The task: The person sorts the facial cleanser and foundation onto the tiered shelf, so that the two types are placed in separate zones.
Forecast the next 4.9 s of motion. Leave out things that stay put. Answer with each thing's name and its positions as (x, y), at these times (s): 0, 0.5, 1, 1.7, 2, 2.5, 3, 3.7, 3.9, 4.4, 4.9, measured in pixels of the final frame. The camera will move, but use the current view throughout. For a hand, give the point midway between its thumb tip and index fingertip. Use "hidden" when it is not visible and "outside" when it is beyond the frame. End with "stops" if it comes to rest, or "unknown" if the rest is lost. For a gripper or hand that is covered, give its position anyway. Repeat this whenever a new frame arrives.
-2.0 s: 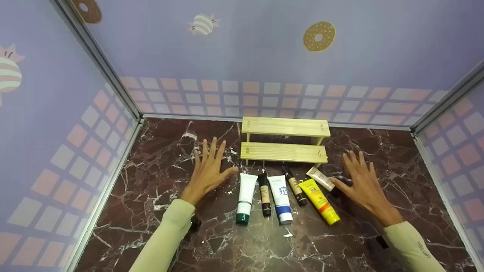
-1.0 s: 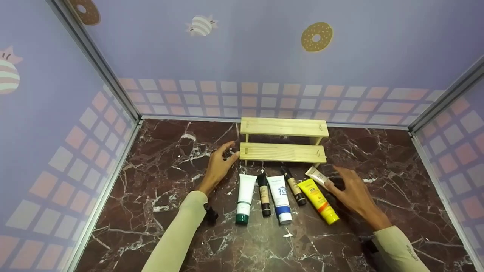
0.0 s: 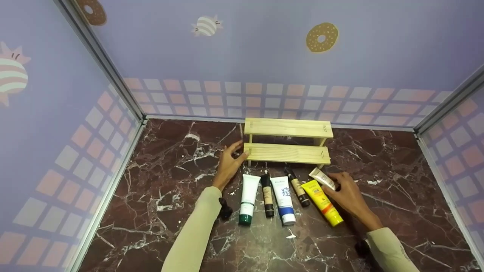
beige BB cream tube: (324, 180) (324, 180) (325, 179) (326, 177) (325, 177) (323, 174) (323, 161) (322, 149) (322, 145) (318, 134) (310, 121)
right hand: (323, 178) (325, 181) (325, 181) (327, 179) (326, 179) (324, 176) (322, 165) (318, 150) (316, 147) (312, 136) (302, 124)

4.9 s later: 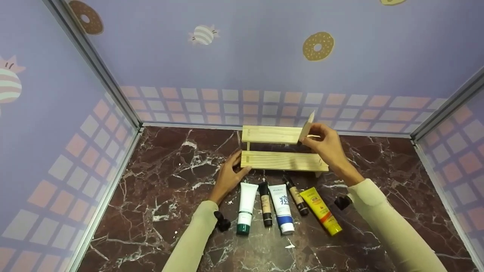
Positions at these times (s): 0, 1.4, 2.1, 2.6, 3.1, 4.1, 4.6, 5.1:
beige BB cream tube: (307, 128) (270, 119) (266, 119) stops
right hand: (300, 132) (265, 122) (260, 121) (258, 123) (265, 125) (286, 149) (294, 164) (294, 182)

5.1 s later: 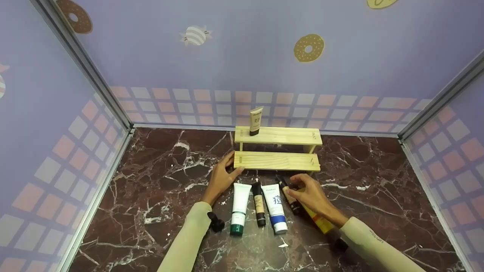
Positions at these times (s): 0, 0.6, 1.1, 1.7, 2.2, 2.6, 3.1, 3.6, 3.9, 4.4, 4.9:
black and tan foundation tube: (289, 195) (288, 195) (287, 195) (285, 196) (288, 190) (291, 177) (293, 155) (293, 143) (291, 133) (285, 122) (281, 120)
right hand: (286, 182) (284, 186) (282, 188) (281, 191) (285, 184) (288, 173) (290, 154) (288, 141) (287, 132) (281, 119) (277, 118)

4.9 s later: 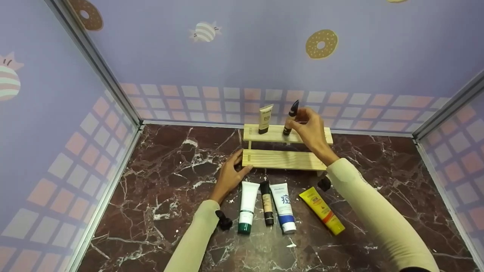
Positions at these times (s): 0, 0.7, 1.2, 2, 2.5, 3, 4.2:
right hand: (287, 116) (290, 119) (298, 132) (290, 160) (282, 174) (273, 180) (260, 182)

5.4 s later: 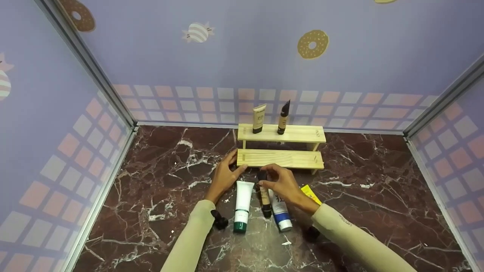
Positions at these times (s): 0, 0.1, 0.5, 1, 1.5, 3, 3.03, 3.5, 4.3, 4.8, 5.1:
black and tan foundation tube: (265, 195) (265, 194) (269, 181) (292, 160) (309, 147) (310, 119) stops
right hand: (257, 173) (258, 173) (267, 165) (291, 147) (309, 134) (311, 106) (311, 106) (311, 108) (321, 128) (320, 143) (320, 152)

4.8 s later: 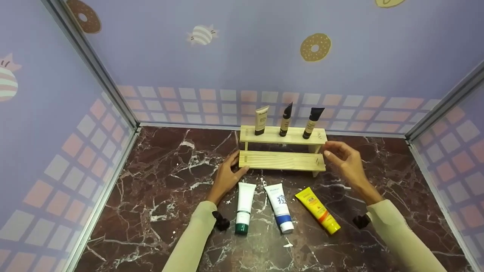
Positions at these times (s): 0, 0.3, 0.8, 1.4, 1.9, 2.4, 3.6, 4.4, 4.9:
yellow tube: (318, 210) (318, 210) (318, 210) (318, 210) (318, 210) (317, 210) (316, 210) (314, 206) (312, 196)
right hand: (322, 146) (322, 154) (321, 168) (316, 182) (313, 192) (312, 197) (311, 205) (310, 200) (307, 190)

